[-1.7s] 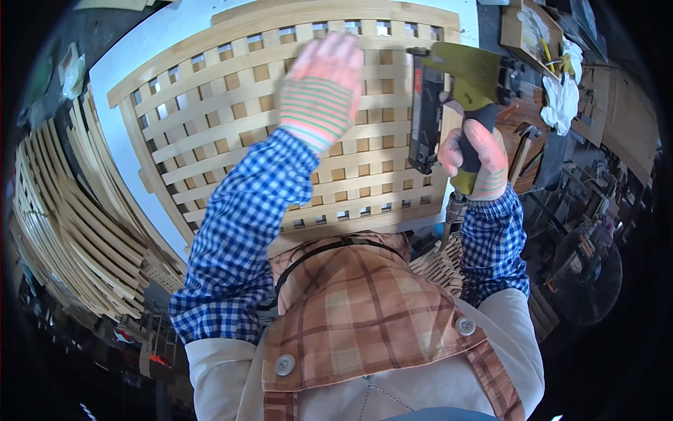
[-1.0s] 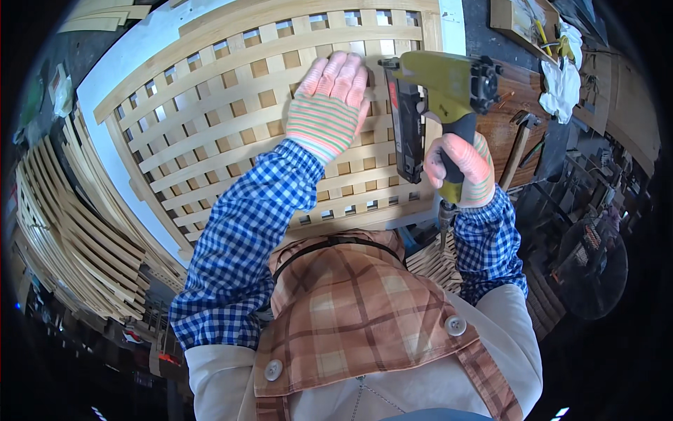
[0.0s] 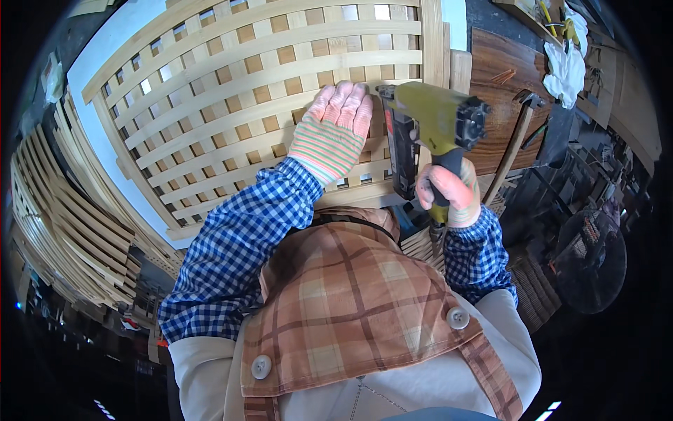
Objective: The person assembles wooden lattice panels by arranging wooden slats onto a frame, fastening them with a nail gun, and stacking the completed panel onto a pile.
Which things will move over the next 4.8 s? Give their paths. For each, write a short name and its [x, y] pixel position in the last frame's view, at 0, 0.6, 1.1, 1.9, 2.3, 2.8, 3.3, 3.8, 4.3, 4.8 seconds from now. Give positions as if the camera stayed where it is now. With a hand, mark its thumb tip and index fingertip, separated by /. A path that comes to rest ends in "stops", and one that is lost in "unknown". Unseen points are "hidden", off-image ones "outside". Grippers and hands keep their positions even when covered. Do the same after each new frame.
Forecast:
olive-green pneumatic nail gun: [431, 128] [400, 163] [421, 185] [396, 206] [374, 211] [281, 220] [267, 182] [246, 141] [235, 84] [221, 112]
left hand: [358, 128]/[363, 99] [347, 160]/[349, 129] [368, 178]/[369, 151] [344, 199]/[343, 173] [271, 174]/[258, 144] [242, 155]/[222, 128] [244, 161]/[220, 131] [232, 140]/[216, 114] [210, 101]/[199, 76] [187, 88]/[169, 65]
right hand: [435, 169]/[431, 176] [399, 203]/[401, 210] [423, 221]/[409, 203] [394, 241]/[393, 245] [368, 257]/[371, 255] [288, 254]/[298, 253] [272, 221]/[285, 223] [247, 184]/[264, 185] [235, 121]/[248, 141] [228, 163]/[240, 169]

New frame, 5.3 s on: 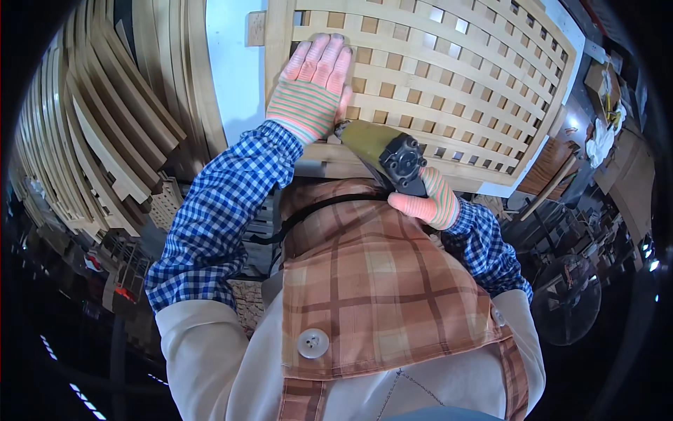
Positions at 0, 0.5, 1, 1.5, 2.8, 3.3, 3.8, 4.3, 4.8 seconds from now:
olive-green pneumatic nail gun: [381, 153] [407, 111] [435, 67] [456, 14] hidden hidden hidden hidden [551, 186]
wooden lattice panel: [426, 74] [426, 74] [426, 74] [426, 74] [520, 63] [579, 150] [582, 167] [580, 152] [561, 117]
left hand: [342, 86]/[348, 49] [351, 91]/[351, 49] [359, 51]/[360, 19] [365, 9]/outside outside outside outside outside [508, 64]/outside
right hand: [391, 204]/[379, 171] [405, 160]/[406, 154] [430, 105]/[427, 115] [462, 40]/[447, 68] [591, 198]/[586, 167] [578, 269]/[586, 252] [573, 281]/[579, 263] [574, 273]/[582, 254] [592, 244]/[598, 226]

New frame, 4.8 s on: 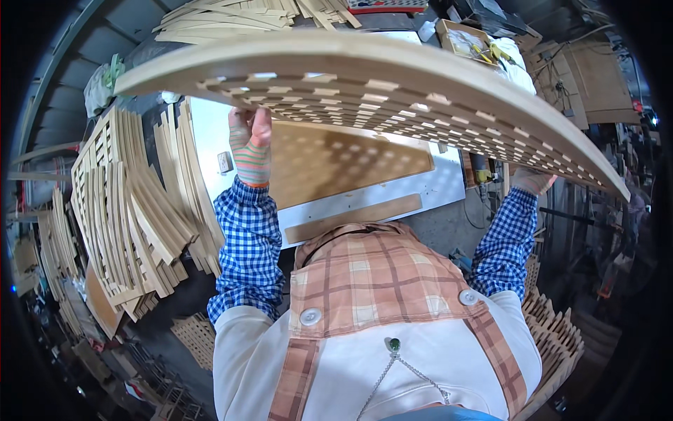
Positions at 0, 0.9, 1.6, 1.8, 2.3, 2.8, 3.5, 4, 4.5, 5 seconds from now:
wooden lattice panel: [379, 105] [396, 164] [598, 303] [542, 395] outside hidden hidden hidden hidden hidden
wooden lattice panel frame: [110, 210] [110, 210] hidden hidden hidden hidden [101, 252] [116, 222] [328, 141] [336, 143]
thin wooden slat: hidden hidden hidden hidden hidden hidden [84, 243] [77, 197] [326, 68] [337, 74]
thin wooden slat: hidden hidden hidden hidden hidden hidden [95, 236] [100, 192] [324, 100] [333, 96]
thin wooden slat: hidden hidden hidden hidden hidden hidden [101, 233] [107, 198] [320, 132] [334, 123]
thin wooden slat: hidden hidden hidden hidden hidden hidden [112, 228] [124, 185] [329, 139] [331, 135]
thin wooden slat: hidden hidden hidden hidden hidden hidden [118, 225] [140, 185] [333, 169] [333, 168]
thin wooden slat: hidden hidden hidden hidden hidden hidden [131, 223] [158, 183] [343, 194] [341, 196]
left hand: [268, 120]/[249, 95] [232, 121]/[229, 107] [496, 288]/[505, 281] [496, 363]/[495, 361] outside [434, 358]/[445, 340] [168, 284]/[148, 292] [164, 294]/[153, 273] [245, 201]/[237, 194] [247, 191]/[230, 184]
right hand: [561, 162]/[555, 144] [554, 141]/[548, 126] [496, 353]/[510, 348] [454, 420]/outside outside [487, 419]/[505, 408] [132, 217]/[142, 202] [185, 179]/[182, 170] [401, 201]/[408, 180] [436, 177]/[447, 167]

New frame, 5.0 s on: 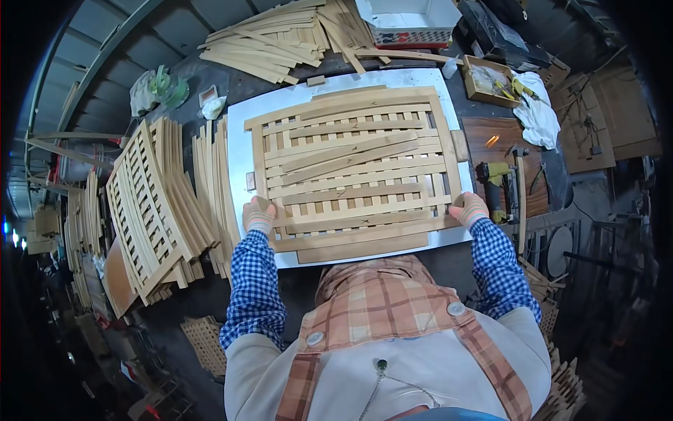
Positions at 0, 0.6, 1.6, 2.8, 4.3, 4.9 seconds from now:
thin wooden slat: [360, 106] [344, 107] [344, 107] [344, 107] [346, 139] [344, 139]
thin wooden slat: [355, 126] [328, 127] stops
thin wooden slat: [350, 151] [331, 151] stops
thin wooden slat: [352, 163] [345, 161] [358, 192] [359, 200] stops
thin wooden slat: [352, 194] [339, 193] [360, 213] stops
left hand: [272, 207]/[257, 199] [349, 234]/[351, 221] [310, 198]/[309, 187] [298, 166]/[292, 152] [292, 162]/[292, 151] [303, 158]/[302, 145]
right hand: [450, 208]/[463, 199] [400, 197]/[393, 182] [428, 179]/[421, 167] [414, 150]/[413, 139] [415, 139]/[406, 130] [396, 142]/[394, 131]

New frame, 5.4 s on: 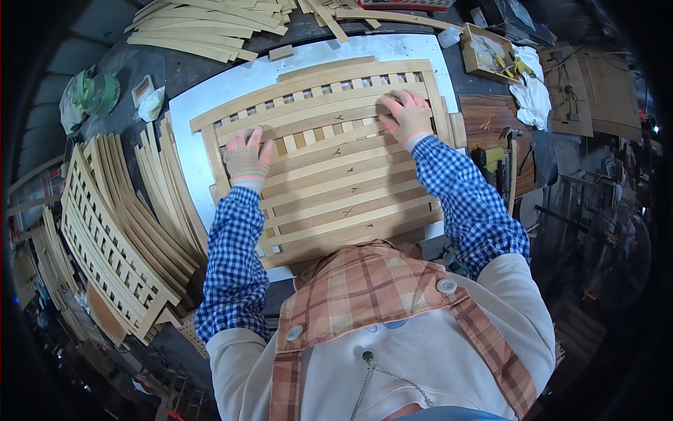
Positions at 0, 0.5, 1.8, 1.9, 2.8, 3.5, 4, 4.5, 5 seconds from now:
thin wooden slat: [324, 119] [325, 148] [342, 131] stops
thin wooden slat: [400, 17] [400, 17] [400, 17] [400, 17] [332, 119] [330, 106] [329, 100] [326, 104] [312, 116]
left hand: [272, 148]/[264, 134] [274, 180]/[275, 165] [284, 141]/[277, 125] [292, 135]/[285, 118] [274, 135]/[268, 118] [271, 135]/[267, 120] [266, 127]/[265, 113] [268, 131]/[261, 116] [261, 117]/[253, 108]
right hand: [386, 117]/[384, 100] [388, 147]/[386, 139] [374, 105]/[371, 91] [377, 71]/[376, 58] [392, 107]/[380, 93] [389, 103]/[380, 91] [391, 100]/[378, 88] [385, 99]/[377, 85] [353, 95]/[349, 83]

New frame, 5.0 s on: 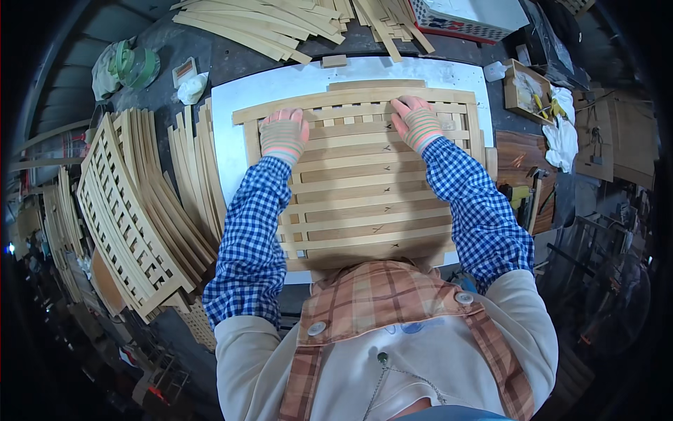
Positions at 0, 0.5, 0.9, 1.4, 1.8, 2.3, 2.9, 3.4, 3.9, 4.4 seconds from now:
olive-green pneumatic nail gun: [518, 197] [518, 197] [516, 203] [490, 127] [487, 149] [487, 191] [485, 234] [465, 183] [241, 151] [243, 157]
thin wooden slat: [352, 128] [367, 128] [384, 128] [386, 131] [386, 131] [386, 131] [386, 131] [386, 131] hidden hidden
left hand: [304, 122]/[298, 112] [383, 133]/[379, 114] [388, 127]/[378, 113] [387, 125]/[383, 111] [387, 125]/[383, 111] [383, 124]/[380, 108] [383, 120]/[382, 106] [261, 130]/[263, 120] [268, 133]/[273, 122] [270, 130]/[274, 122]
right hand: [396, 116]/[395, 103] [405, 125]/[408, 116] [502, 224]/[523, 209] [496, 139]/[487, 155] [493, 166]/[488, 182] [489, 212]/[483, 222] [480, 260]/[477, 267] [469, 221]/[458, 230] [301, 146]/[312, 158] [301, 146]/[315, 162]

